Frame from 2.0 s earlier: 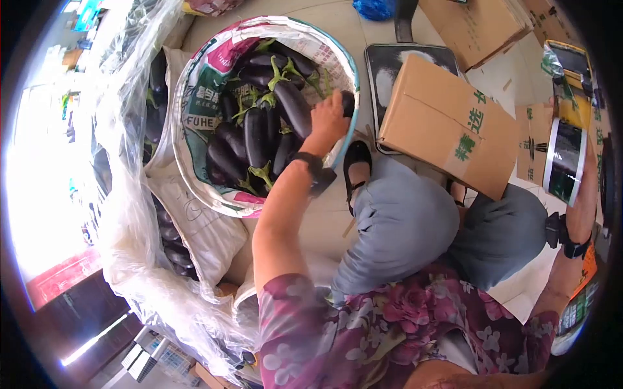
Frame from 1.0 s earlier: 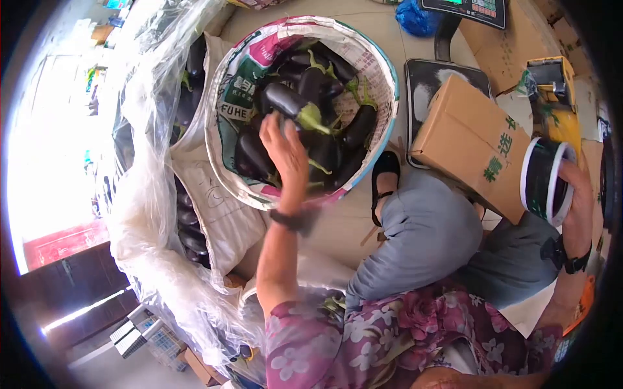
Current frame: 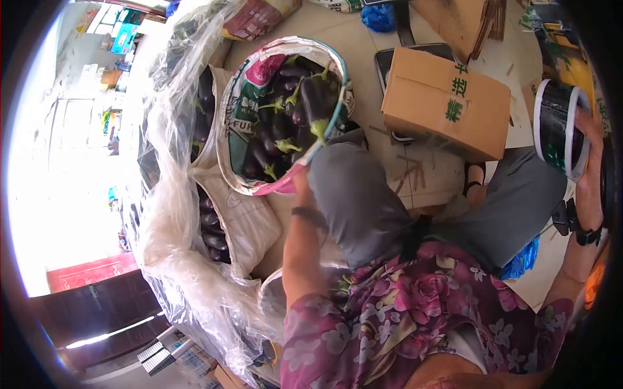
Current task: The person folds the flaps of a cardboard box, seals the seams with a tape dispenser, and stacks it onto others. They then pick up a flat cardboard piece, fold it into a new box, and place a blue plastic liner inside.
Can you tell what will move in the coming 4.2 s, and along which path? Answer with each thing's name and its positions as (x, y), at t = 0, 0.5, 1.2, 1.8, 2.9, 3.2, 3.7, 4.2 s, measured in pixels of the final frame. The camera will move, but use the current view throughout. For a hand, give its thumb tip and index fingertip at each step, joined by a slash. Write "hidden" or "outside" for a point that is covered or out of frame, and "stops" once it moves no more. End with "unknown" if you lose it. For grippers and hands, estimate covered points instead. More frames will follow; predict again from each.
cardboard box with green print: (446, 102) (446, 102) (446, 102) (447, 102) (435, 91) stops
yellow tape dispenser: (563, 88) (546, 101) (538, 80) (516, 90) (462, 48) (469, 43) (461, 45) (453, 46)
left hand: (317, 152)/(316, 152) (317, 165)/(313, 160) (375, 73)/(376, 71) (413, 75)/(401, 55) (399, 27)/(421, 36) (402, 37)/(416, 39) (413, 37)/(420, 38) (391, 53)/(396, 55)
right hand: (565, 104)/(551, 91) (560, 113)/(548, 100) (546, 86)/(539, 80) (518, 91)/(512, 88) (469, 78)/(460, 43) (485, 51)/(465, 42) (476, 56)/(454, 44) (462, 82)/(460, 34)

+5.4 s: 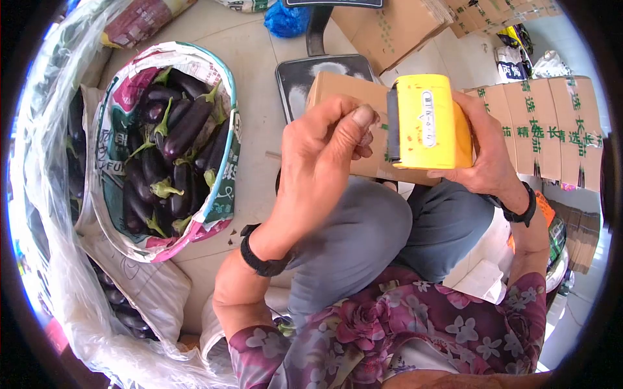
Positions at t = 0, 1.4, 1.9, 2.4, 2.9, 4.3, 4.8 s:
yellow tape dispenser: (428, 124) (375, 104) (364, 106) (362, 109) (358, 115) (377, 113) (374, 115)
left hand: (366, 112)/(370, 127) (252, 112)/(253, 121) (259, 115)/(267, 124) (260, 120)/(268, 127) (294, 122)/(296, 130) (337, 65)/(330, 53) (335, 80)/(317, 71)
right hand: (429, 169)/(443, 94) (397, 136)/(388, 79) (387, 134)/(378, 81) (379, 136)/(374, 87) (375, 139)/(371, 92) (389, 138)/(387, 92) (390, 140)/(388, 91)

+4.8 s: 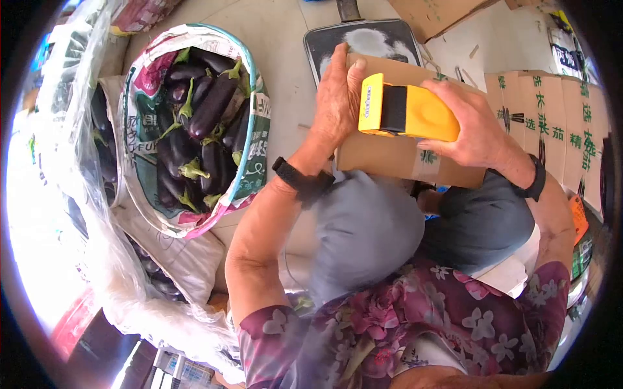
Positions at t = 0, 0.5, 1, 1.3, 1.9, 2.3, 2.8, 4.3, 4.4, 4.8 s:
cardboard box with green print: (409, 141) (408, 124) (402, 121) (399, 122) (384, 119) (367, 121) (366, 119) (361, 115) (364, 111) (372, 110)
yellow tape dispenser: (407, 111) (513, 155) (508, 153) (506, 152) (472, 149) (463, 159) (452, 153) (468, 158) (465, 154) (451, 153)
left hand: (361, 62)/(342, 47) (355, 70)/(340, 48) (369, 62)/(347, 51) (371, 61)/(351, 54) (349, 51)/(343, 56) (329, 50)/(324, 63) (327, 49)/(328, 65) (318, 50)/(322, 59) (329, 52)/(330, 62) (348, 54)/(348, 67)
right hand: (424, 142)/(425, 83) (513, 174)/(527, 137) (503, 168)/(518, 141) (502, 166)/(515, 141) (463, 158)/(474, 136) (460, 166)/(468, 151) (460, 164)/(465, 153) (466, 159)/(469, 154) (459, 163)/(460, 162) (443, 153)/(447, 150)

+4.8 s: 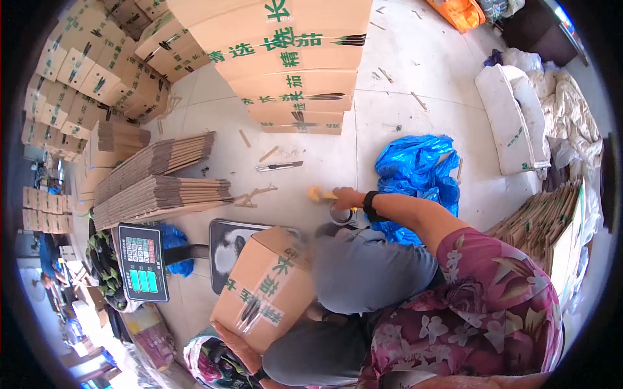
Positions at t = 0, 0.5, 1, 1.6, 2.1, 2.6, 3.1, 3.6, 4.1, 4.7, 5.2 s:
tall stack of sealed cardboard boxes: (292, 58) (292, 58) (296, 77) (302, 86) (301, 71) (295, 56) (289, 20) (293, 36) (293, 31) (277, 36) (272, 39)
left hand: (212, 324)/(225, 312) (212, 323)/(227, 316) (205, 299)/(191, 292) (271, 257)/(259, 233) (243, 278)/(229, 263) (246, 275)/(234, 265) (243, 275)/(231, 267) (240, 273)/(228, 262) (241, 278)/(228, 268) stops
right hand: (329, 211)/(332, 198) (335, 127)/(354, 113) (326, 114)/(332, 114) (326, 112)/(329, 104) (349, 112)/(353, 93) (347, 35)/outside (330, 20)/(357, 1) (333, 27)/(354, 13) (329, 23)/(346, 12) (307, 10)/outside (311, 9)/(320, 11)

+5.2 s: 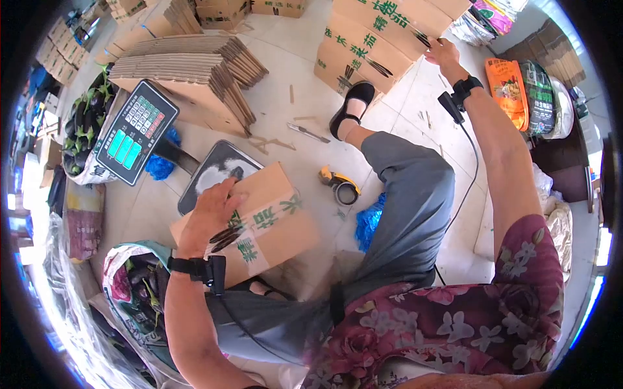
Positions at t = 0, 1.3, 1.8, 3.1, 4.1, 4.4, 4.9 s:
cardboard box with green print: (251, 224) (247, 224) (243, 241) (243, 232) (251, 217) (245, 225) (326, 144)
tall stack of sealed cardboard boxes: (382, 34) (364, 58) stops
left hand: (241, 198)/(234, 181) (210, 206)/(197, 186) (184, 232)/(167, 212) (182, 226)/(166, 217) (234, 263)/(220, 250) (230, 264)/(221, 254) (253, 165)/(260, 163)
right hand: (427, 36)/(429, 41) (332, 146)/(331, 142) (277, 213)/(293, 182) (256, 202)/(248, 174) (320, 172)/(316, 161) (287, 193)/(291, 190) (371, 115)/(368, 121)

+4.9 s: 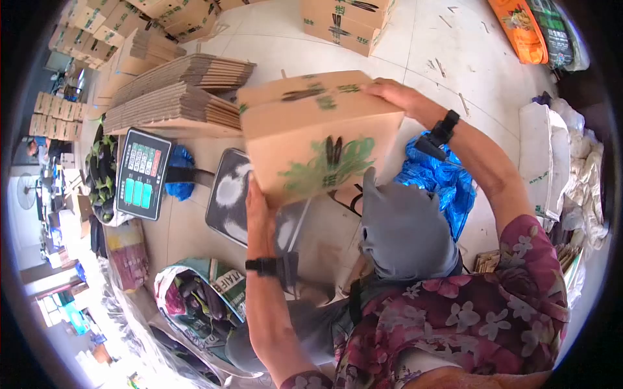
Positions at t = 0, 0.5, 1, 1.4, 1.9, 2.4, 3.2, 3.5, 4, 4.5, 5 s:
cardboard box with green print: (319, 134) (373, 74) (369, 72) (350, 87) stops
flat cardboard box blank: hidden hidden hidden hidden (155, 69) (155, 69) (173, 70) (181, 62) (212, 62) (197, 54) (131, 74)
left hand: (250, 177)/(260, 169) (351, 121)/(350, 113) (314, 161)/(316, 155) (312, 178)/(314, 171) (291, 176)/(295, 171) (288, 179)/(291, 172) (294, 178)/(296, 173) (289, 177)/(290, 173) (282, 174)/(285, 167) (276, 180)/(277, 173) (276, 192)/(269, 178)
right hand: (362, 88)/(363, 93) (403, 79)/(415, 65) (393, 111)/(392, 73) (267, 71)/(269, 59) (201, 54)/(205, 52) (188, 50)/(196, 51) (211, 46)/(209, 43) (216, 44)/(218, 39) (298, 53)/(297, 38) (266, 30)/(275, 32) outside

